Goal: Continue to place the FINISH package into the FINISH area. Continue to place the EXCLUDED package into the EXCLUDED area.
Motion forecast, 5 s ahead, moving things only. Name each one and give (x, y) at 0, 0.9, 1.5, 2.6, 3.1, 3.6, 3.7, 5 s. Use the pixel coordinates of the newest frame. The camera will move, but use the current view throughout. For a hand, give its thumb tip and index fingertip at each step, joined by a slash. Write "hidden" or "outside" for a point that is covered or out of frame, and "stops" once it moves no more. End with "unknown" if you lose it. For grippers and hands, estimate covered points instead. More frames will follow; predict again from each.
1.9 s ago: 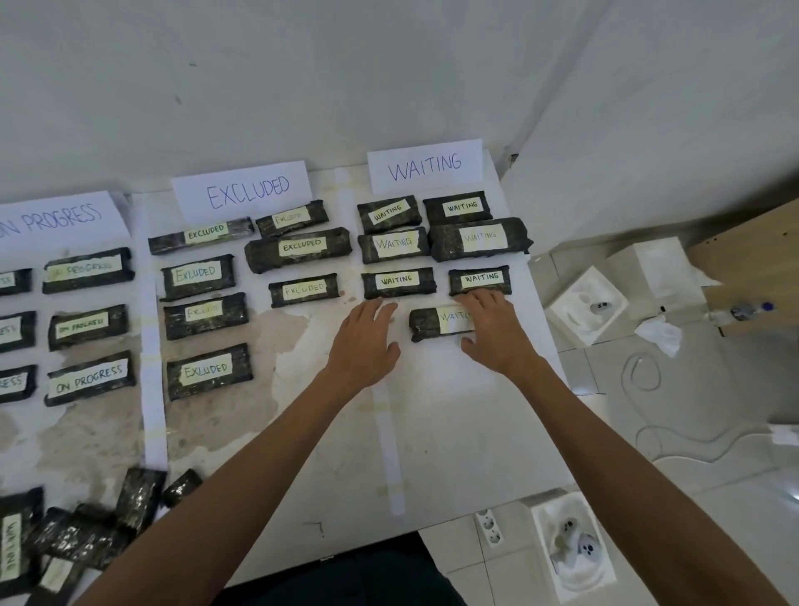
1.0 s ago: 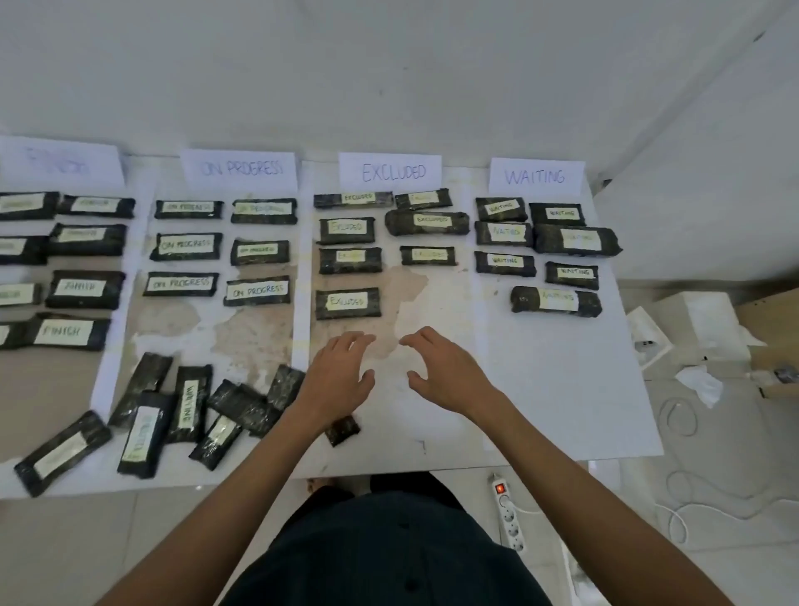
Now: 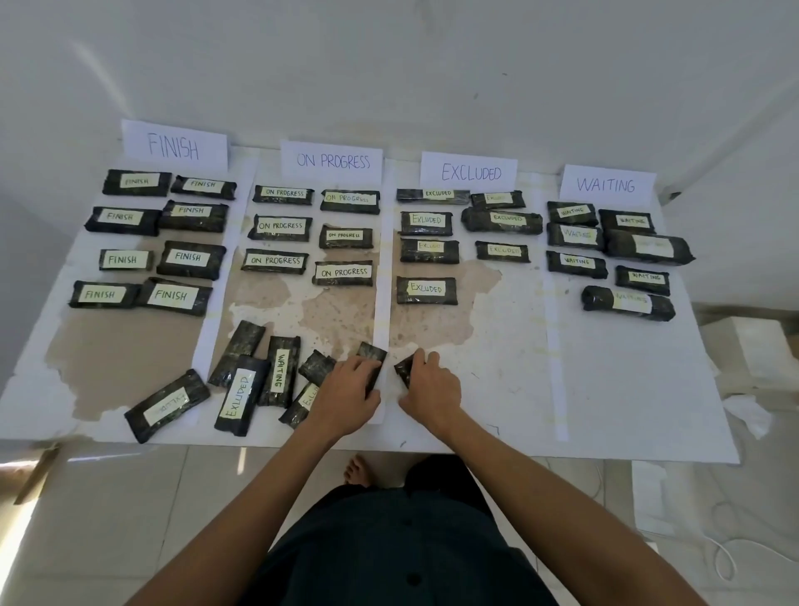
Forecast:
black package labeled FINISH: (409, 371) (427, 368) (339, 341) (95, 328) stops
black package labeled EXCLUDED: (167, 405) (167, 405) (167, 405) (167, 405) (167, 405) (167, 405) (167, 405) (258, 365)
left hand: (375, 389)/(379, 362) (402, 357)/(410, 346) (294, 329)/(284, 316) (35, 366)/(10, 339) (44, 356)/(31, 324) (80, 379)/(76, 347) (92, 387)/(90, 357) (214, 361)/(238, 352)
right hand: (407, 393)/(422, 357) (437, 388)/(439, 342) (349, 362)/(352, 320) (101, 348)/(121, 312) (96, 339)/(113, 309) (127, 359)/(126, 339) (144, 385)/(138, 362) (260, 381)/(244, 335)

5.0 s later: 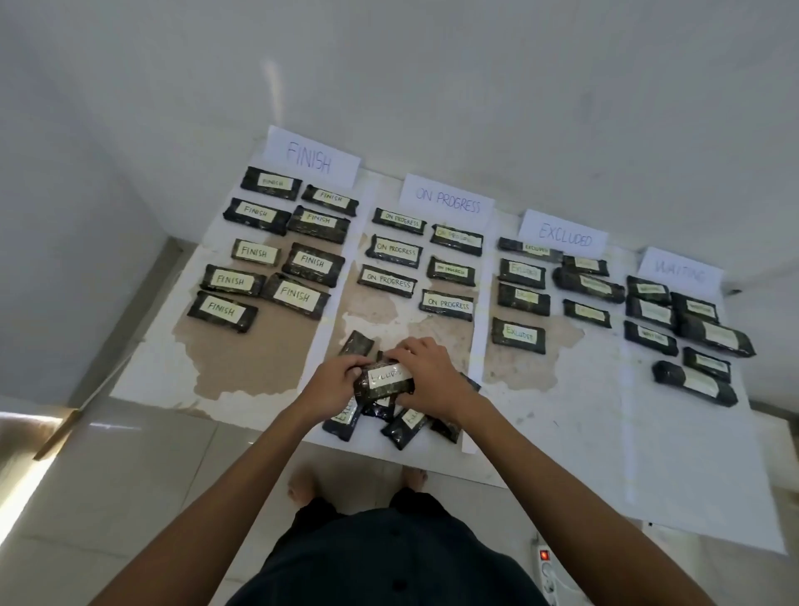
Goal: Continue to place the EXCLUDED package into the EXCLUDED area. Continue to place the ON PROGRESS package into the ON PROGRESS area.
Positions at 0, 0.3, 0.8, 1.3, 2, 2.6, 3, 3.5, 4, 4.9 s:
black package labeled EXCLUDED: (385, 379) (441, 373) (549, 358) (576, 343) (585, 341) stops
black package labeled ON PROGRESS: (435, 397) (435, 397) (435, 397) (435, 397) (435, 397) (439, 400) (441, 402) (460, 398) (473, 388) (400, 312)
left hand: (354, 368)/(372, 363) (424, 356)/(413, 326) (509, 352)/(505, 316) (521, 358)/(528, 336) (525, 344)/(536, 331) (469, 370)/(466, 364) (423, 413)/(432, 385) (428, 388)/(436, 369) (460, 365)/(460, 351) (398, 325)/(407, 296)
right hand: (395, 396)/(384, 350) (451, 388)/(445, 351) (565, 376)/(562, 339) (592, 353)/(590, 329) (581, 353)/(581, 326) (508, 393)/(500, 363) (445, 446)/(452, 395) (479, 396)/(467, 389) (477, 404)/(478, 388) (427, 317)/(435, 311)

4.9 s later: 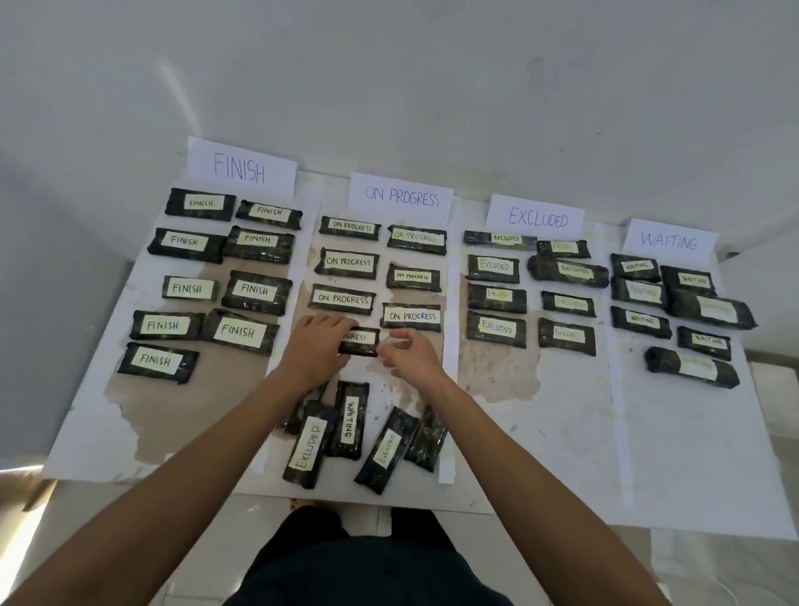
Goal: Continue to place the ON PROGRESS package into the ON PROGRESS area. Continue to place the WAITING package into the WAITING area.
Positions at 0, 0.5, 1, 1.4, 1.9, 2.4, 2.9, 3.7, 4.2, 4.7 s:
black package labeled ON PROGRESS: (350, 339) (332, 340) stops
flat black package labeled WAITING: (348, 420) (348, 420) (348, 420) (348, 419) (347, 415) (377, 403) (462, 408) (652, 412) (645, 395) (653, 397)
left hand: (349, 353)/(356, 320) (329, 354)/(339, 319) (307, 404)/(315, 374) (312, 416)/(320, 386) (319, 410)/(320, 379) (353, 392)/(356, 392) (435, 414)/(426, 367) (577, 404)/(581, 365) (594, 391)/(596, 363) (596, 389)/(599, 360)
right hand: (378, 343)/(388, 332) (381, 359)/(388, 350) (348, 429)/(352, 368) (344, 431)/(357, 375) (353, 409)/(351, 378) (362, 431)/(376, 373) (461, 434)/(467, 385) (664, 434)/(658, 393) (660, 406)/(651, 380) (660, 413)/(654, 380)

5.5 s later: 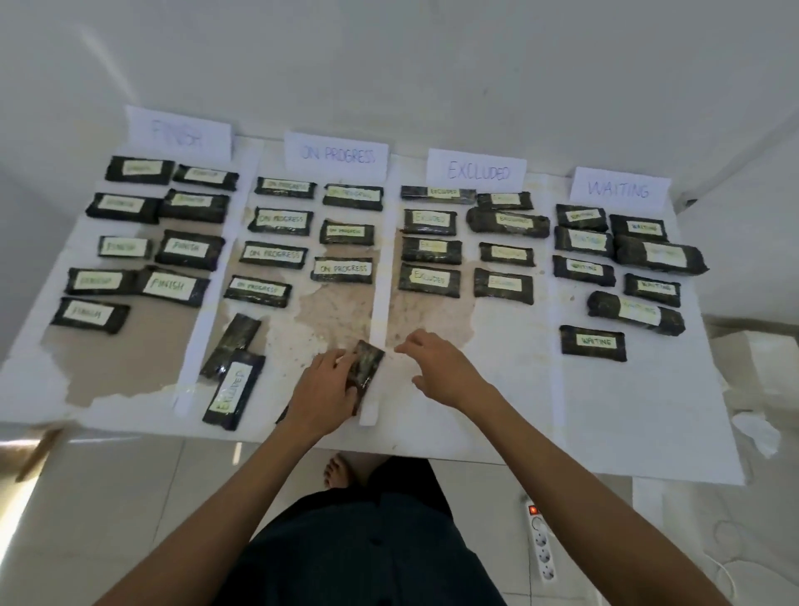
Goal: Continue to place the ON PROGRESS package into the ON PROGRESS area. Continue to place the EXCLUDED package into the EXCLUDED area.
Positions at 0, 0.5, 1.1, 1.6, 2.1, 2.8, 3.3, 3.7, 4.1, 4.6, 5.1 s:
black package labeled ON PROGRESS: (362, 372) (352, 390) (381, 368) (398, 361) (339, 314) (324, 318) stops
slim black package labeled EXCLUDED: (305, 395) (305, 395) (305, 395) (305, 395) (305, 395) (305, 395) (305, 396) (375, 354) (415, 326) (417, 320) (423, 321)
left hand: (349, 388)/(352, 355) (315, 405)/(322, 373) (341, 364)/(349, 355) (366, 352)/(370, 343) (303, 350)/(297, 331) (284, 402)/(280, 381) (272, 400)/(268, 374) (323, 372)/(323, 342) (372, 375)/(374, 339) (354, 355)/(349, 323) (272, 396)/(260, 363)
right hand: (418, 374)/(399, 344) (372, 372)/(356, 362) (397, 380)/(393, 363) (411, 379)/(404, 341) (351, 329)/(351, 301) (336, 341)/(313, 318) (319, 391)/(298, 376) (387, 363)/(378, 337) (424, 338)/(423, 315) (422, 332)/(421, 307) (310, 359)/(292, 336)

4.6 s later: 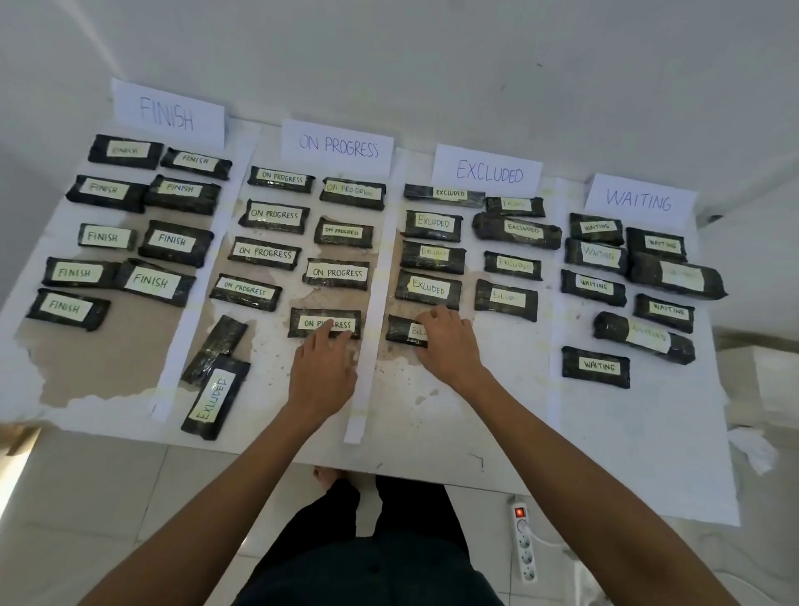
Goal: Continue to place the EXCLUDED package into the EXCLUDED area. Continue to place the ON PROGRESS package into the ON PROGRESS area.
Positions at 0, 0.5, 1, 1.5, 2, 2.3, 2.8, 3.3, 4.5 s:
wide black package labeled EXCLUDED: (216, 396) (216, 396) (210, 393) (243, 387) (339, 363) (424, 349) (501, 337) (505, 337) (479, 336)
left hand: (347, 366)/(343, 332) (258, 406)/(247, 369) (202, 429)/(198, 385) (242, 417)/(230, 365) (310, 393)/(300, 343) (374, 386)/(368, 336) (407, 375)/(431, 339) (419, 361)/(430, 324) (198, 365)/(212, 340)
right hand: (420, 345)/(420, 318) (299, 371)/(281, 344) (239, 394)/(209, 375) (261, 390)/(244, 364) (365, 378)/(355, 344) (447, 370)/(443, 335) (524, 355)/(516, 327) (499, 351)/(494, 322) (254, 369)/(257, 337)

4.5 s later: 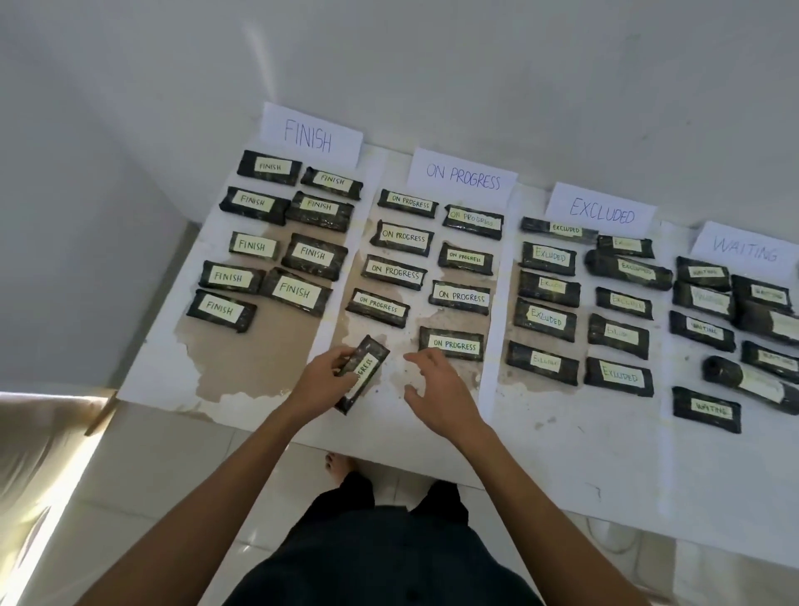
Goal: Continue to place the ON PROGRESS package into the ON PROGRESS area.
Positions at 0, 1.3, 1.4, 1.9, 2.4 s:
black package labeled ON PROGRESS: (358, 374) (364, 342) (363, 341) (369, 332) (373, 323)
left hand: (350, 375)/(358, 351) (344, 354)/(359, 331) (341, 364)/(357, 342) (336, 359)/(360, 337) (353, 350)/(366, 324)
right hand: (407, 385)/(406, 354) (376, 352)/(376, 327) (376, 351)/(374, 324) (449, 355)/(436, 335) (443, 353)/(438, 326)

